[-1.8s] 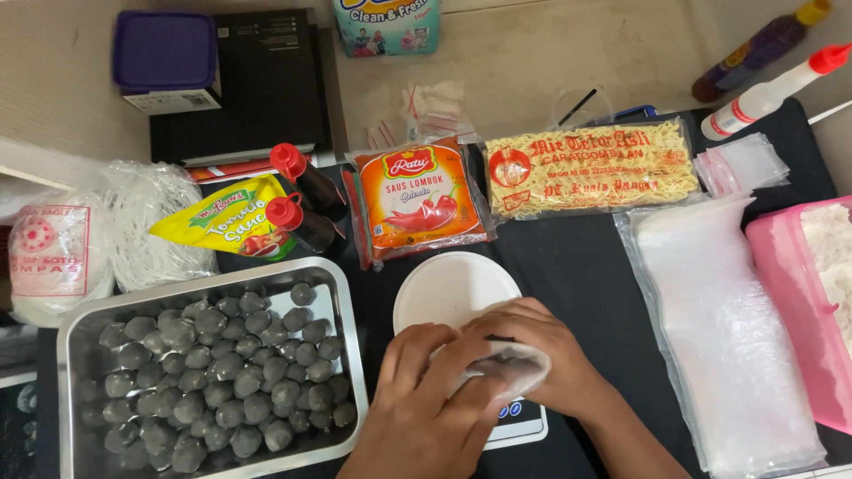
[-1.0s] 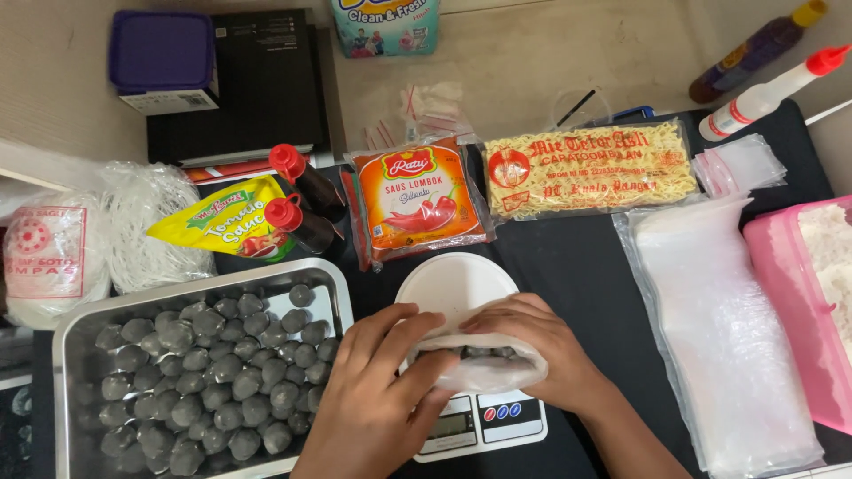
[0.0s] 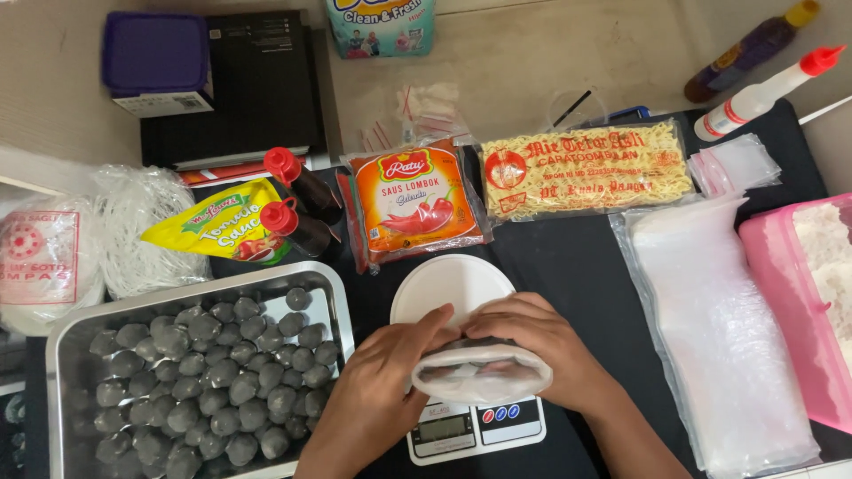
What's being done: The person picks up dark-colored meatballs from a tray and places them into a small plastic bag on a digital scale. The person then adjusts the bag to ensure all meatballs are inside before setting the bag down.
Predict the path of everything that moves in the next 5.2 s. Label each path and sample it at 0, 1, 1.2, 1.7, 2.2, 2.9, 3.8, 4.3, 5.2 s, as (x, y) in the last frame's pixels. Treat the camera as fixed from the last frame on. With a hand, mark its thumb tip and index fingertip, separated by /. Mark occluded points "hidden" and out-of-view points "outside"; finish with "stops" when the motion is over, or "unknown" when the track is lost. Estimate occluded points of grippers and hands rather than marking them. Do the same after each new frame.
dark gray meatball: (298, 298) (298, 298) (298, 298) hidden hidden (290, 311) (431, 376) (456, 355) hidden
left hand: (431, 377)/(449, 313) (438, 373)/(417, 303) (433, 374)/(419, 301) (317, 327)/(310, 289) (305, 318)/(296, 297) (300, 316)/(294, 286) (433, 391)/(424, 381) (443, 373)/(456, 360) (434, 375)/(449, 313)

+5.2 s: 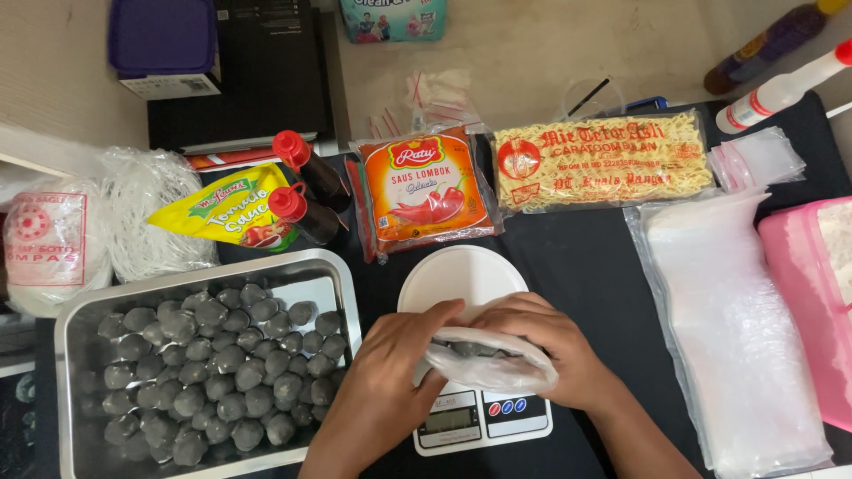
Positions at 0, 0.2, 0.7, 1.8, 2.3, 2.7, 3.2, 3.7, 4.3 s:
dark gray meatball: (328, 323) (328, 323) (328, 323) (328, 323) (328, 323) (314, 320) (299, 317) (328, 316) (343, 319)
left hand: (441, 367)/(458, 305) (434, 366)/(458, 307) (452, 365)/(468, 344) (453, 372)/(457, 307) (444, 371)/(449, 294) (325, 316)/(310, 306) (322, 309)/(320, 293) (326, 333)/(307, 326) (343, 336)/(326, 326)
right hand: (488, 370)/(477, 334) (486, 377)/(475, 328) (489, 370)/(478, 332) (493, 370)/(481, 342) (490, 370)/(480, 333) (495, 355)/(488, 321) (496, 351)/(489, 320) stops

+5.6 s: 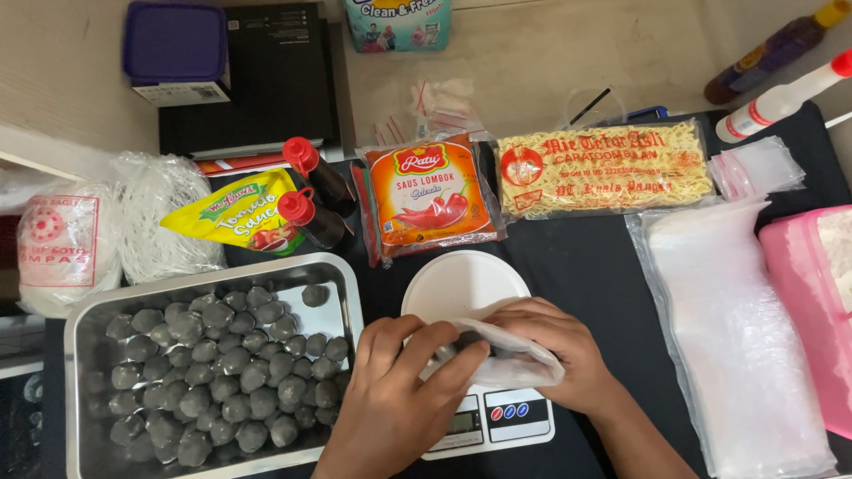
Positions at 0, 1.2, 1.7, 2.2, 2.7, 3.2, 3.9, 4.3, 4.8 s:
dark gray meatball: (315, 295) (315, 295) (315, 295) (315, 295) (315, 295) (317, 298) (340, 324) (345, 320) (413, 346)
left hand: (461, 360)/(480, 348) (469, 363)/(478, 357) (452, 371)/(468, 323) (451, 374)/(459, 325) (455, 379)/(464, 324) (323, 321)/(318, 281) (360, 334)/(321, 321) (361, 332)/(340, 313) (418, 357)/(412, 323)

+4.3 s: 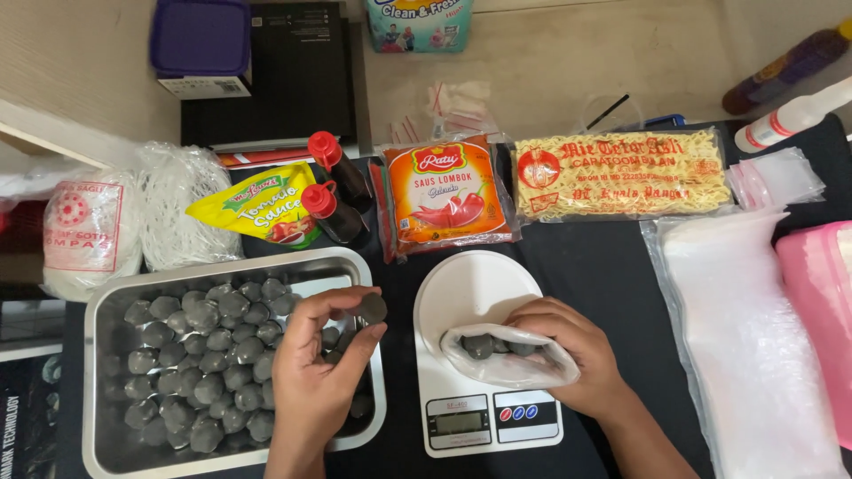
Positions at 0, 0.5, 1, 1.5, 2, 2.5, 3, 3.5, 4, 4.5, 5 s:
small clear plastic bag: (509, 357) (511, 356) (524, 356) (526, 355) (513, 356) (501, 341) (488, 309) (481, 292) stops
dark gray meatball: (371, 309) (436, 335) (503, 346) (505, 348) (478, 344) hidden hidden hidden hidden hidden hidden
left hand: (377, 326)/(358, 306) (434, 352)/(430, 318) (494, 363)/(511, 349) (504, 367)/(502, 335) (477, 361)/(472, 304) (473, 343)/(470, 304) (464, 341)/(488, 324) (469, 347)/(471, 323) (440, 335)/(455, 323) (446, 337)/(453, 334) (439, 334)/(455, 317)
right hand: (506, 364)/(508, 333) (510, 360)/(507, 332) (511, 362)/(509, 333) (511, 362)/(506, 330) (518, 360)/(513, 332) (536, 342)/(526, 332) (550, 328)/(523, 327) (527, 346)/(512, 318) (524, 338)/(517, 322) (532, 350)/(524, 324) (532, 341)/(514, 323)

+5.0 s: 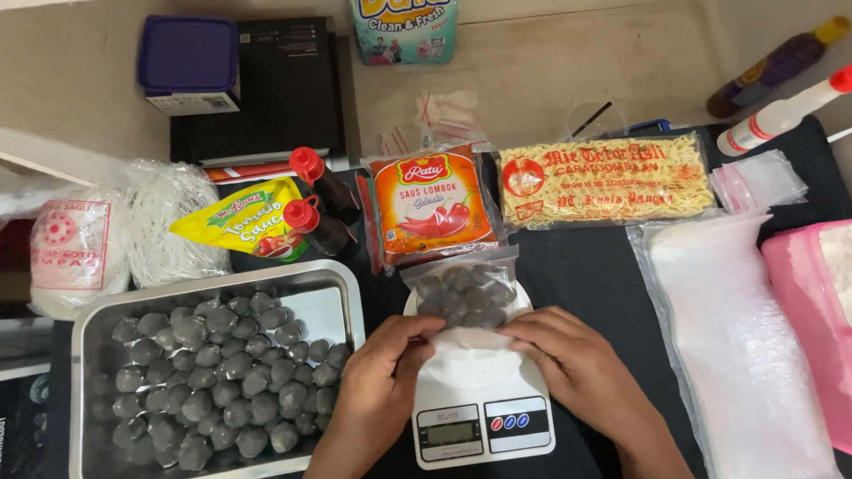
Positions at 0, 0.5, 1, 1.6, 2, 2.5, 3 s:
left hand: (425, 345)/(440, 327) (453, 353)/(442, 350) (436, 365)/(434, 357) (434, 358)/(445, 332) (430, 355)/(428, 361) (425, 363)/(427, 352) (438, 361)/(448, 349)
right hand: (517, 349)/(499, 332) (510, 350)/(506, 345) (522, 351)/(534, 353) (518, 342)/(495, 321) (522, 347)/(519, 358) (522, 349)/(522, 347) (538, 348)/(526, 347)

